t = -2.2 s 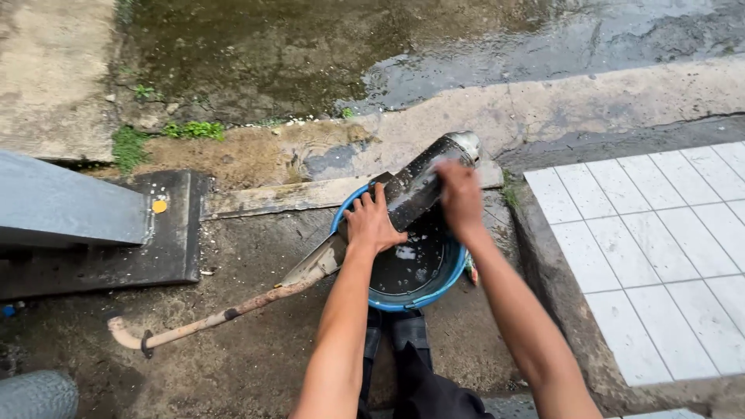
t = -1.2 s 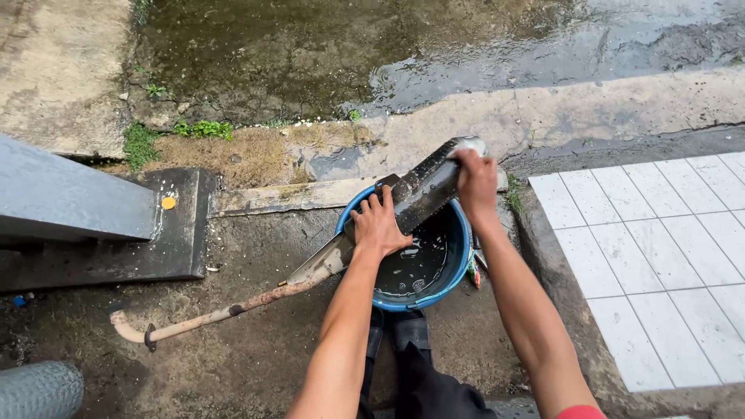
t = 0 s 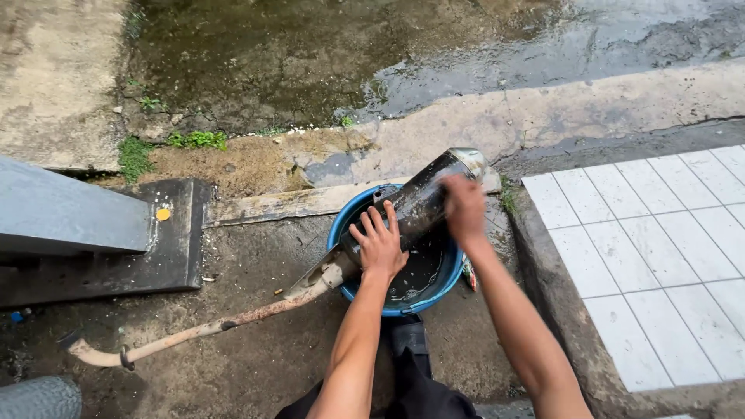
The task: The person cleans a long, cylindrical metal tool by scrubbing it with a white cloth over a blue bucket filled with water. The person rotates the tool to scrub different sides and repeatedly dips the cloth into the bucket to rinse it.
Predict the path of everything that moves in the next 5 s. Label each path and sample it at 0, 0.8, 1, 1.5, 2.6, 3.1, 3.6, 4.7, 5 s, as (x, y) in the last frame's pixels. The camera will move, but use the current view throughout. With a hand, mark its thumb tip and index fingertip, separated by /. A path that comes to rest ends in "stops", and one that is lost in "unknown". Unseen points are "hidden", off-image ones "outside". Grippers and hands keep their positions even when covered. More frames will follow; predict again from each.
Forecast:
black metal exhaust muffler with long rusty pipe: (409, 212) (407, 214) (406, 214) (403, 215) (394, 237) (398, 235) (400, 235) (394, 233) (400, 231)
small white cloth: (448, 179) (430, 196) (446, 179) (411, 199) (396, 210) (419, 191) (453, 171) hidden hidden
left hand: (401, 255)/(387, 204) (407, 253)/(384, 201) (406, 253)/(383, 201) (403, 252)/(384, 200) (392, 273)/(366, 222) (389, 272)/(367, 225) stops
right hand: (451, 186)/(437, 178) (439, 203)/(427, 195) (450, 190)/(436, 180) (421, 213)/(407, 209) (418, 203)/(404, 206) (441, 192)/(423, 192) (471, 183)/(457, 177) (415, 218)/(417, 197) (481, 169)/(497, 156)

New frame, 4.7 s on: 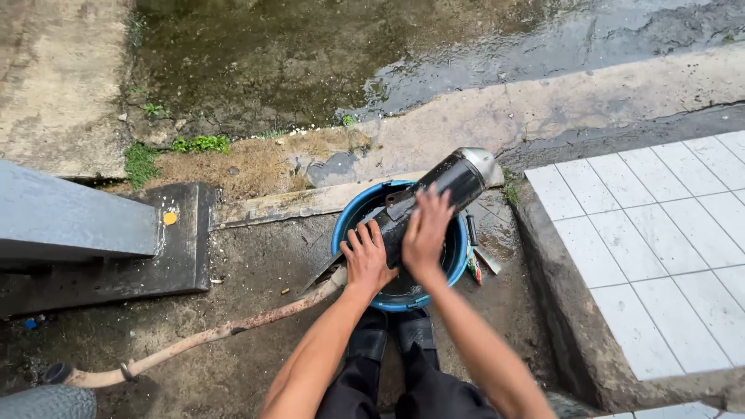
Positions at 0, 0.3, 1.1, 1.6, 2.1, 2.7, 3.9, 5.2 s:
black metal exhaust muffler with long rusty pipe: (397, 227) (403, 225) (404, 206) (403, 207) (402, 205) (394, 203) (401, 204) (413, 215)
left hand: (396, 267)/(371, 222) (395, 268)/(372, 222) (402, 250)/(392, 183) (405, 247)/(389, 183) (401, 245)/(387, 181) (396, 244)/(391, 183) (400, 244)/(391, 183) (410, 261)/(402, 193)
right hand: (417, 211)/(418, 190) (482, 161)/(498, 147) (427, 196)/(435, 173) (426, 193)/(433, 168) (424, 191)/(432, 166) (408, 208)/(400, 187) (442, 159)/(435, 141) (474, 170)/(473, 150)

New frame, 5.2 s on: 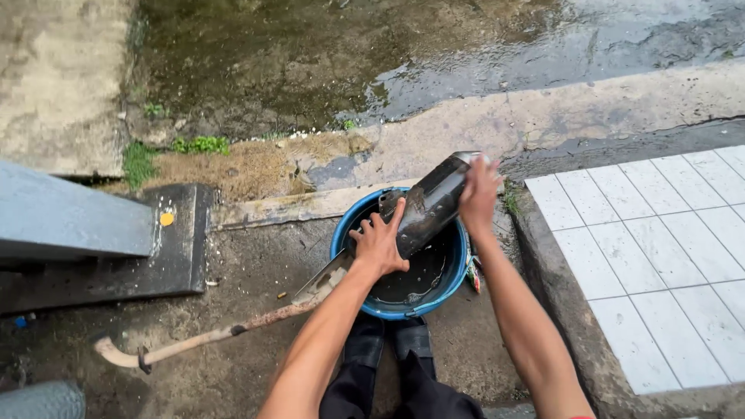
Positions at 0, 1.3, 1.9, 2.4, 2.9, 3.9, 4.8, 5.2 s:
black metal exhaust muffler with long rusty pipe: (411, 221) (400, 249) (400, 255) (398, 250) (398, 251) (396, 250) (398, 246) (416, 238)
small white cloth: hidden hidden hidden hidden hidden (416, 280) (473, 220) (367, 235)
left hand: (408, 268)/(399, 199) (398, 290)/(372, 240) (373, 301)/(366, 257) (352, 282)/(354, 247) (349, 278)/(348, 260) (360, 287)/(352, 264) (360, 281)/(350, 260) (357, 281)/(349, 262)
right hand: (472, 175)/(470, 156) (409, 236)/(414, 221) (426, 251)/(427, 247) (478, 196)/(483, 185) (451, 195)/(459, 198) (411, 290)/(413, 281) (468, 228)/(468, 216) (357, 251)/(360, 243)

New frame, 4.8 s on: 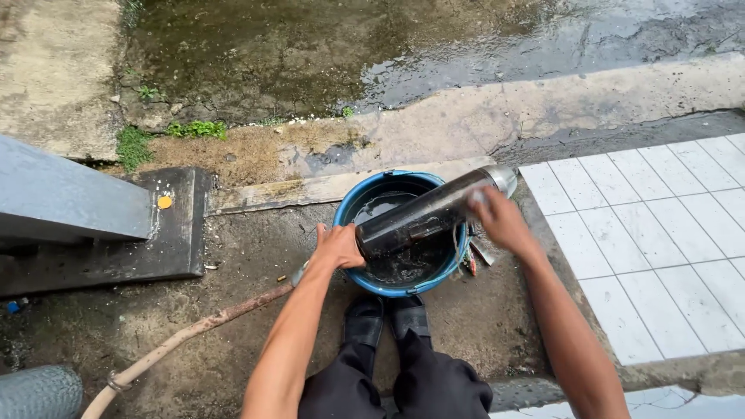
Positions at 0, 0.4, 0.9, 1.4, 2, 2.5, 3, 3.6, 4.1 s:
black metal exhaust muffler with long rusty pipe: (400, 226) (419, 219) (435, 209) (398, 228) (401, 226) (400, 224) (400, 223) (427, 208) (429, 205)
small white cloth: (475, 201) (370, 215) (394, 201) (434, 187) (441, 183) (499, 161) (497, 157) (462, 175) (508, 159)
left hand: (363, 259)/(352, 239) (360, 259)/(352, 242) (359, 258)/(352, 241) (364, 263)/(354, 249) (363, 258)/(357, 243) (366, 260)/(356, 240) (368, 266)/(360, 238) (425, 236)/(419, 185) (429, 232)/(418, 182)
right hand: (470, 208)/(470, 197) (360, 231)/(362, 223) (381, 218)/(385, 220) (426, 199)/(430, 197) (436, 193)/(434, 190) (498, 158)/(493, 167) (501, 151)/(496, 163) (451, 189)/(448, 180) (503, 163)/(487, 159)

